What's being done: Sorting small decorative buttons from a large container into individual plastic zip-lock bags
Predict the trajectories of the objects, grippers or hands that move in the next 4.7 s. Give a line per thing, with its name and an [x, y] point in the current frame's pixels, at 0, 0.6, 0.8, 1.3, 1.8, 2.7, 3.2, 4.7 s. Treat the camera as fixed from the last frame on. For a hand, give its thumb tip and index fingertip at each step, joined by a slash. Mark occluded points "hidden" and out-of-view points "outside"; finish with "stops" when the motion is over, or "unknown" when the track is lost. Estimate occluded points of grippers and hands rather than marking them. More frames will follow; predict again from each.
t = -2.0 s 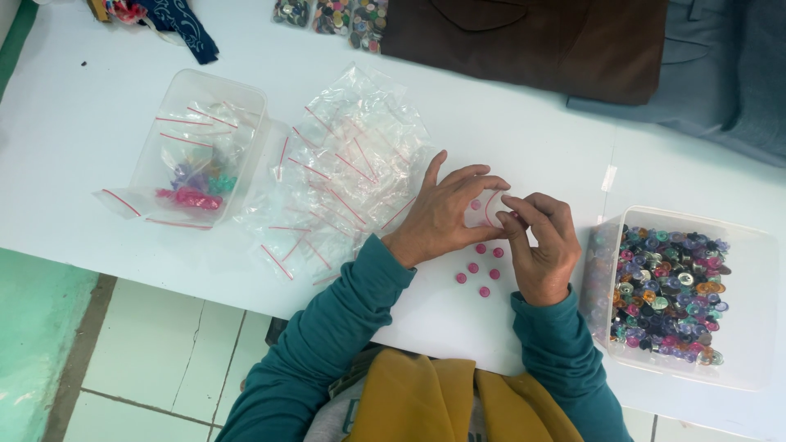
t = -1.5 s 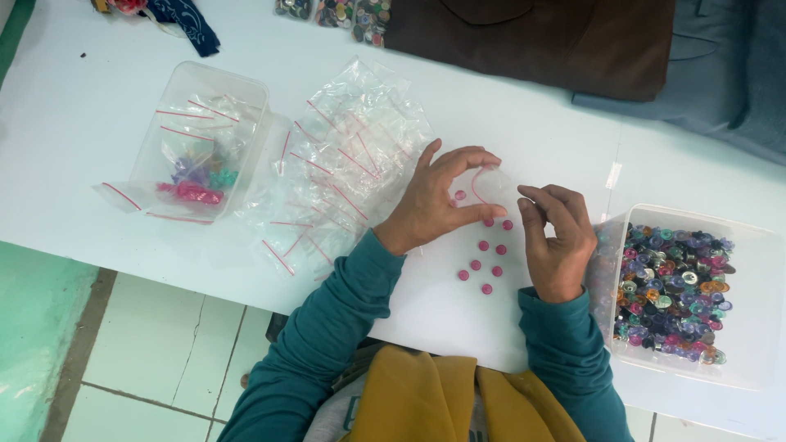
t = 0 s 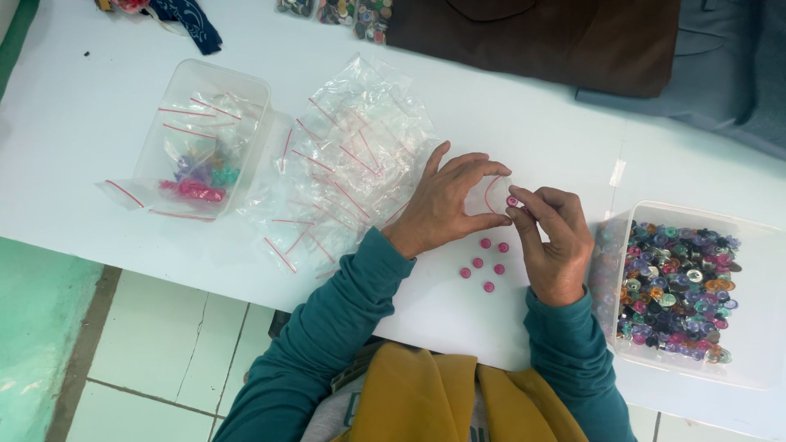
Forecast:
clear zip bag for pink buttons: [494, 195] [495, 206] [495, 206] [480, 182] [482, 189] [496, 206] stops
pink button: [485, 243] [485, 243] [485, 243] [485, 243] [481, 251] [533, 208] [513, 214] hidden
left hand: [511, 223]/[506, 171] [513, 236]/[512, 182] [514, 237]/[513, 183] [501, 211]/[496, 157] [504, 219]/[498, 164] [515, 241]/[512, 181] stops
right hand: [517, 205]/[518, 187] [515, 206]/[517, 191] [513, 208]/[515, 192] [496, 238]/[495, 219] [492, 248]/[486, 240] [534, 212]/[541, 203] [517, 218]/[520, 202] [485, 290]/[488, 278]

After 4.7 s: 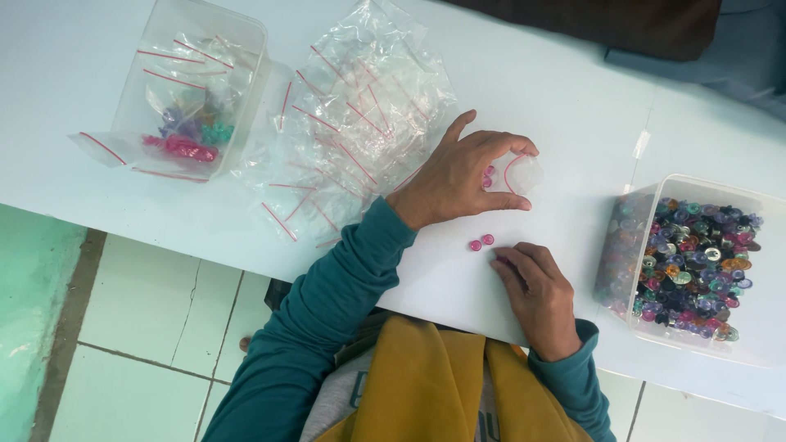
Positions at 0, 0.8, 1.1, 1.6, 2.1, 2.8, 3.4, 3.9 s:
clear zip bag for pink buttons: [512, 176] [516, 185] [515, 186] [516, 187] [495, 152] [506, 165] [513, 181] [511, 181]
pink button: [488, 239] [488, 239] [488, 239] [488, 239] [488, 239] [497, 238] [551, 194] [556, 196]
pink button: [475, 246] [475, 246] [475, 246] [475, 246] [475, 246] [504, 242] [481, 263] [461, 281]
left hand: [532, 211]/[531, 151] [534, 227]/[538, 163] [534, 227]/[538, 164] [535, 228]/[538, 166] [519, 190]/[517, 125] [527, 202]/[527, 139] [528, 217]/[532, 164] [530, 218]/[532, 165]
right hand: [496, 262]/[499, 250] [542, 200]/[553, 184] [540, 198]/[550, 180] [544, 199]/[553, 182] [475, 247]/[486, 219] [488, 244]/[488, 230] [542, 200]/[555, 181] [537, 197]/[552, 178]

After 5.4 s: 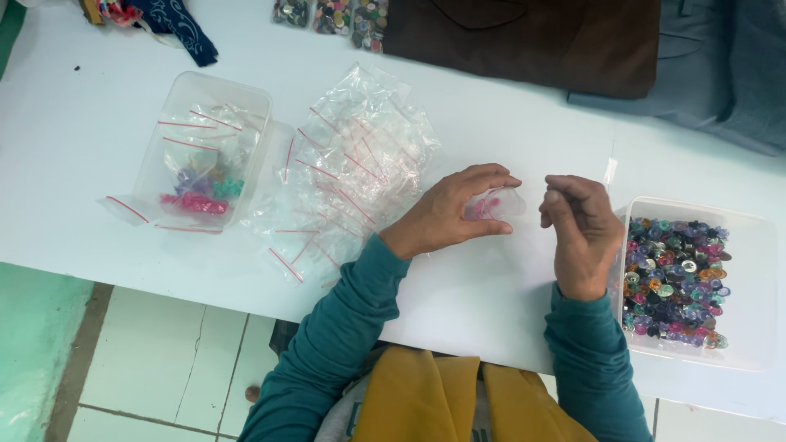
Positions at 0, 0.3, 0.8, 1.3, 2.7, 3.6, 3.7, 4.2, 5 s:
clear zip bag for pink buttons: [494, 205] [484, 192] [469, 183] [478, 177] [516, 162] [499, 162] [504, 160] stops
left hand: [512, 234]/[516, 186] [503, 223]/[506, 170] [492, 207]/[489, 161] [495, 194]/[497, 154] [494, 180]/[494, 163] [489, 168]/[485, 178] [495, 168]/[494, 173] [494, 175]/[490, 188] [496, 168]/[487, 179]
right hand: [555, 194]/[549, 181] [511, 201]/[520, 174] [508, 159]/[505, 148] [536, 162]/[531, 146] [500, 171]/[503, 174] [492, 173]/[494, 183] [498, 171]/[500, 183] [523, 163]/[512, 185] [500, 173]/[500, 182]

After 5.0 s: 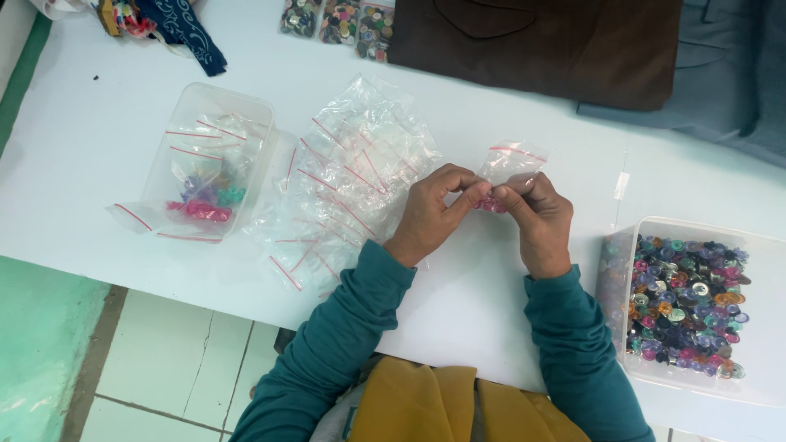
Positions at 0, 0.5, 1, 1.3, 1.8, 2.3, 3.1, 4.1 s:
clear zip bag for pink buttons: [505, 176] [496, 180] [504, 187] [502, 187] [492, 182] [500, 188] [497, 192] [486, 188]
right hand: [496, 189]/[497, 198] [501, 184]/[500, 187] [502, 185]/[502, 187] [519, 180]/[516, 188] [485, 197]/[489, 193] [500, 185]/[504, 188] [466, 213]/[468, 206] [481, 202]/[486, 201]

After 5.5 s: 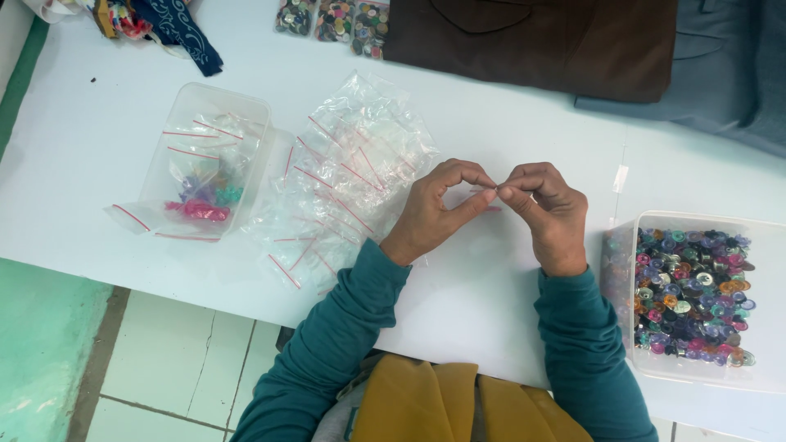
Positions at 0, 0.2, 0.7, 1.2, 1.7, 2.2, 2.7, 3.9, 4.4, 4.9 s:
clear zip bag for pink buttons: [490, 196] [490, 199] [492, 199] [501, 201] [494, 197] [467, 201] [368, 229] [148, 240] [139, 239] [186, 239]
zip bag of bright pink buttons: [187, 211] [187, 211] [187, 211] [187, 211] [187, 211] [187, 211] [187, 211] [187, 211] [197, 214] [206, 217]
left hand: [493, 199]/[493, 183] [486, 192]/[484, 184] [482, 190]/[480, 188] [487, 193]/[485, 193] [477, 187]/[479, 184] [459, 181]/[460, 176] [343, 230]/[345, 224] [120, 241]/[125, 237] [125, 254]/[127, 247] [179, 251]/[171, 243]
right hand: [499, 188]/[502, 188] [506, 186]/[510, 185] [510, 190]/[515, 180] [464, 213]/[474, 205] [459, 214]/[464, 204] [462, 213]/[468, 211] [392, 230]/[389, 218] [171, 257]/[169, 245] [158, 233]/[158, 224] [171, 176]/[185, 169]

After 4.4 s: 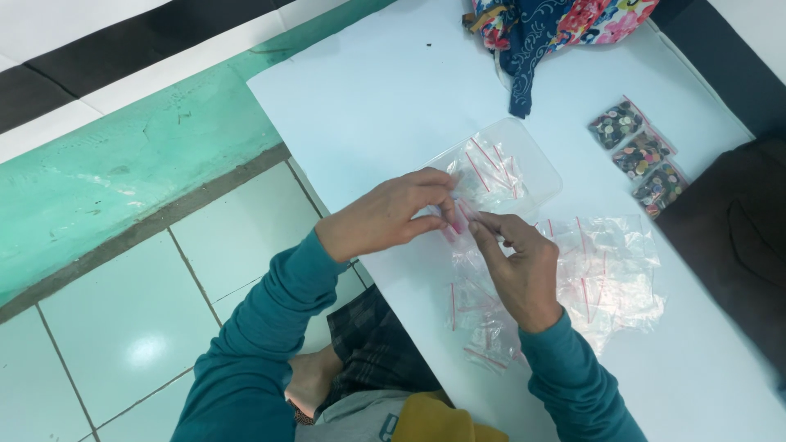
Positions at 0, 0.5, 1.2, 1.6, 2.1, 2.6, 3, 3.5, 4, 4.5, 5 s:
clear zip bag for pink buttons: [458, 221] [455, 234] [458, 239] [460, 236] [464, 242] [459, 250] [462, 251] [461, 252] [459, 254] [460, 255] [454, 259]
zip bag of bright pink buttons: [456, 214] [462, 220] [469, 228] [469, 231] [470, 234] [465, 247] hidden hidden hidden hidden hidden
zip bag of orange buttons: [471, 189] [471, 189] [471, 189] [471, 189] [471, 189] [516, 179] [487, 215] [484, 214] [493, 211] hidden hidden
zip bag of black buttons: hidden hidden hidden hidden [469, 189] [469, 189] [469, 189] [473, 190] [507, 194] [499, 202] [497, 201]
left hand: [448, 227]/[453, 223] [437, 234]/[444, 227] [439, 238]/[450, 230] [449, 239]/[462, 223] [445, 239]/[454, 235] [448, 239]/[460, 239] [453, 241]/[462, 239] [448, 237]/[468, 232] [450, 237]/[460, 236] [454, 235]/[463, 233] [443, 238]/[455, 235]
right hand: [471, 227]/[472, 218] [506, 190]/[509, 188] [493, 191]/[500, 189] [474, 238]/[464, 216] [476, 167]/[498, 154] [516, 182]/[525, 162] [525, 189]/[508, 184] [501, 195]/[505, 187] [502, 198]/[490, 167] [488, 217]/[482, 207] [458, 241]/[469, 212]

